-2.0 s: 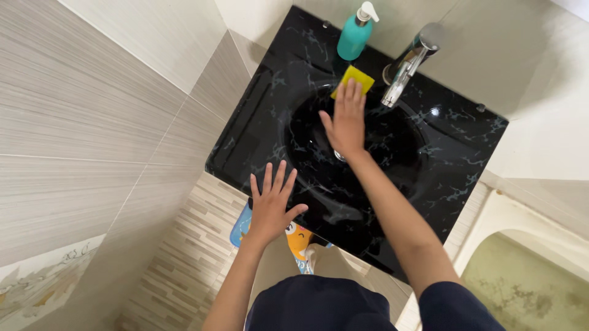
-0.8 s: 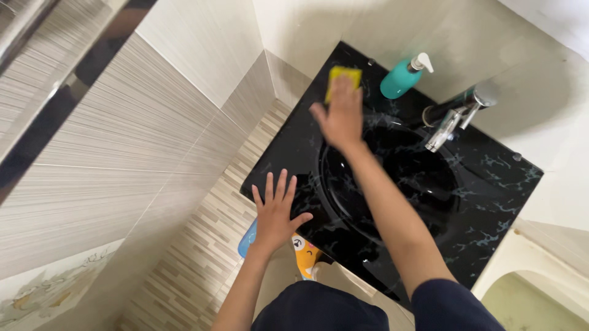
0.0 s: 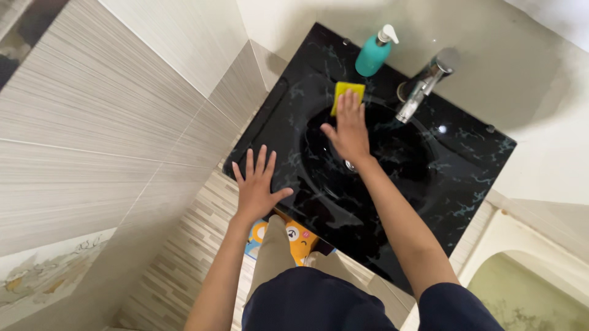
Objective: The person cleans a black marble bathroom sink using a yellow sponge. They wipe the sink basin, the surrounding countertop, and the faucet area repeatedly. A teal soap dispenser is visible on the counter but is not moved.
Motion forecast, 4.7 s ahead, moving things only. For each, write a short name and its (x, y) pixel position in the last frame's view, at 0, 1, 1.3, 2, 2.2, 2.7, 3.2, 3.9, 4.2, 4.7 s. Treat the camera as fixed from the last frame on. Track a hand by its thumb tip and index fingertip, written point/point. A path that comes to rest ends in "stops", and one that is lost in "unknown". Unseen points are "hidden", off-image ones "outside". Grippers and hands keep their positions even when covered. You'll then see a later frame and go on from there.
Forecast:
yellow sponge: (348, 97) (358, 187) (337, 151) (326, 172) (351, 125) (374, 100) (344, 198) (326, 183) (338, 116) (279, 125)
left hand: (293, 194)/(274, 152) (301, 187)/(275, 158) (301, 187)/(275, 157) (296, 186)/(272, 156) (299, 187)/(274, 156) (300, 186)/(275, 155) (291, 183)/(276, 157) (294, 196)/(275, 165) (293, 202)/(275, 168) (275, 189)/(260, 156)
right hand: (322, 127)/(340, 95) (348, 206)/(353, 192) (316, 172)/(328, 145) (318, 189)/(321, 167) (318, 138)/(343, 117) (332, 111)/(361, 92) (348, 224)/(341, 194) (317, 203)/(322, 178) (303, 135)/(328, 111) (273, 156)/(273, 128)

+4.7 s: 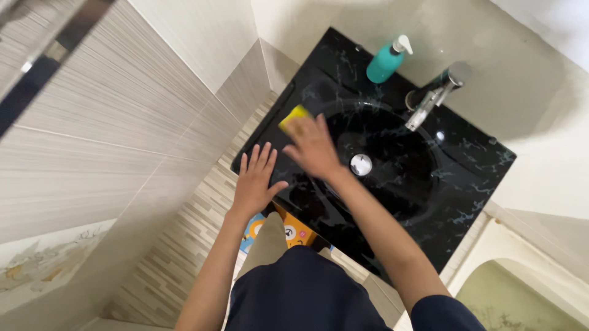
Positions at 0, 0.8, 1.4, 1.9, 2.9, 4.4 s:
yellow sponge: (295, 121) (338, 44) (340, 43) (292, 148) (323, 157) (350, 207)
left hand: (288, 184)/(275, 150) (280, 182)/(275, 144) (276, 183)/(275, 144) (278, 176)/(278, 153) (354, 190)/(338, 160) (371, 239)/(361, 207)
right hand: (288, 151)/(289, 123) (313, 60)/(334, 37) (317, 59)/(339, 36) (290, 174)/(291, 146) (367, 228)/(373, 211) (380, 226)/(381, 213)

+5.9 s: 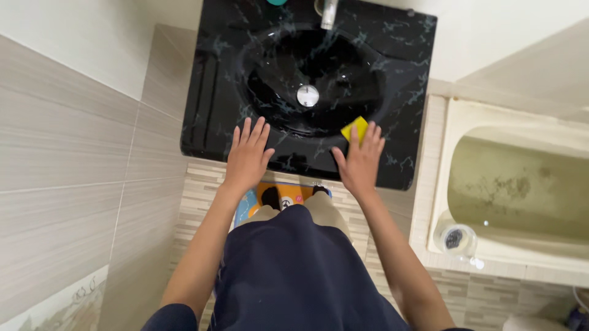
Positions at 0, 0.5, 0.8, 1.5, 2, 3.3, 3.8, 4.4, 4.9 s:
yellow sponge: (356, 131) (346, 157) (351, 115) (373, 120) (373, 117) (382, 110) (358, 126) (356, 100) (355, 48)
left hand: (272, 150)/(267, 124) (276, 144)/(275, 119) (279, 147)/(279, 121) (280, 148)/(281, 124) (288, 149)/(286, 121) (291, 147)/(287, 127) (290, 145)/(287, 124) (293, 141)/(284, 121) (287, 135)/(275, 116)
right hand: (331, 149)/(355, 125) (318, 179)/(347, 153) (321, 127)/(354, 110) (343, 128)/(375, 115) (344, 132)/(374, 114) (354, 125)/(383, 106) (334, 144)/(361, 120) (335, 125)/(358, 97) (336, 75)/(360, 45)

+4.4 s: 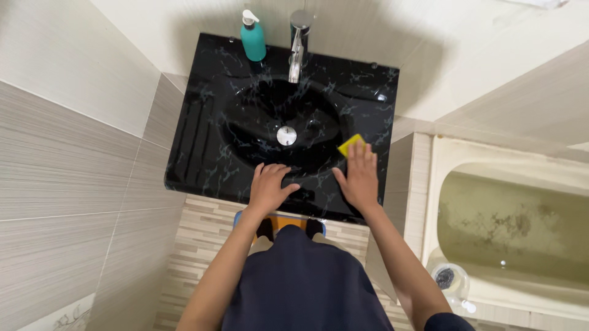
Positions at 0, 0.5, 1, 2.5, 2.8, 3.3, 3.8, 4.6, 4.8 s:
yellow sponge: (352, 146) (348, 102) (400, 73) (379, 74) (307, 113) (274, 108) (289, 84) (263, 154) (283, 167)
left hand: (298, 186)/(288, 168) (292, 180)/(280, 164) (285, 179)/(270, 157) (282, 177)/(267, 154) (273, 183)/(264, 156) (271, 180)/(257, 149) (273, 178)/(242, 146) (255, 170)/(249, 151) (293, 182)/(283, 159)
right hand: (335, 169)/(354, 144) (333, 125)/(352, 99) (363, 75)/(398, 64) (348, 88)/(379, 69) (305, 142)/(307, 115) (253, 127)/(272, 105) (275, 108)/(283, 79) (271, 174)/(263, 152) (305, 177)/(297, 174)

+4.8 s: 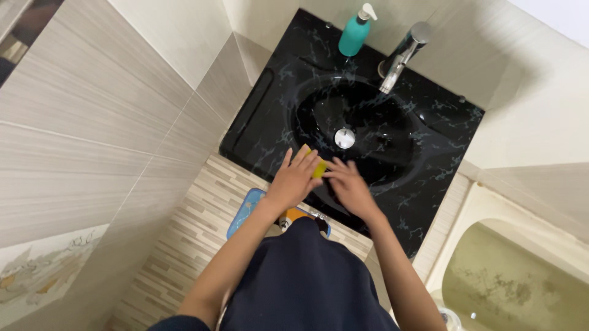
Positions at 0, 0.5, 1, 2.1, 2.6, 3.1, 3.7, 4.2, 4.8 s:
yellow sponge: (315, 164) (272, 113) (260, 140) (305, 150) (272, 110) (282, 162) (355, 184) (327, 181) (363, 185)
left hand: (320, 182)/(318, 157) (297, 134)/(278, 105) (291, 162)/(272, 134) (335, 179)/(313, 145) (304, 129)/(280, 105) (308, 190)/(291, 162) (369, 219)/(363, 193) (303, 174)/(297, 156) (334, 183)/(334, 167)
right hand: (332, 181)/(325, 176) (367, 181)/(375, 168) (368, 179)/(372, 171) (370, 181)/(372, 175) (369, 178)/(371, 172) (371, 181)/(374, 173) (361, 199)/(356, 180) (314, 214)/(320, 179) (342, 207)/(356, 179)

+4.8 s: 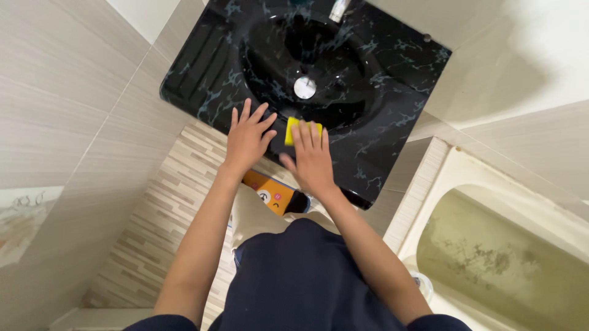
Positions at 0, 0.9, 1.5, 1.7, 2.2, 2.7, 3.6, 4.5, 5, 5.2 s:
yellow sponge: (303, 132) (350, 176) (308, 126) (289, 121) (257, 47) (244, 13) (275, 40) (267, 71) (268, 81) (276, 113)
left hand: (274, 132)/(274, 115) (273, 130)/(277, 114) (294, 129)/(299, 112) (297, 149)/(296, 117) (270, 86)/(268, 56) (261, 57)/(258, 23) (276, 80)/(281, 47) (281, 97)/(259, 91) (279, 99)/(268, 85) (283, 129)/(278, 116)
right hand: (281, 157)/(295, 126) (322, 194)/(344, 167) (291, 136)/(292, 119) (331, 137)/(330, 121) (337, 127)/(354, 116) (336, 122)/(353, 112) (339, 119)/(357, 110) (342, 122)/(359, 115) (344, 125)/(359, 116) (346, 125)/(361, 117)

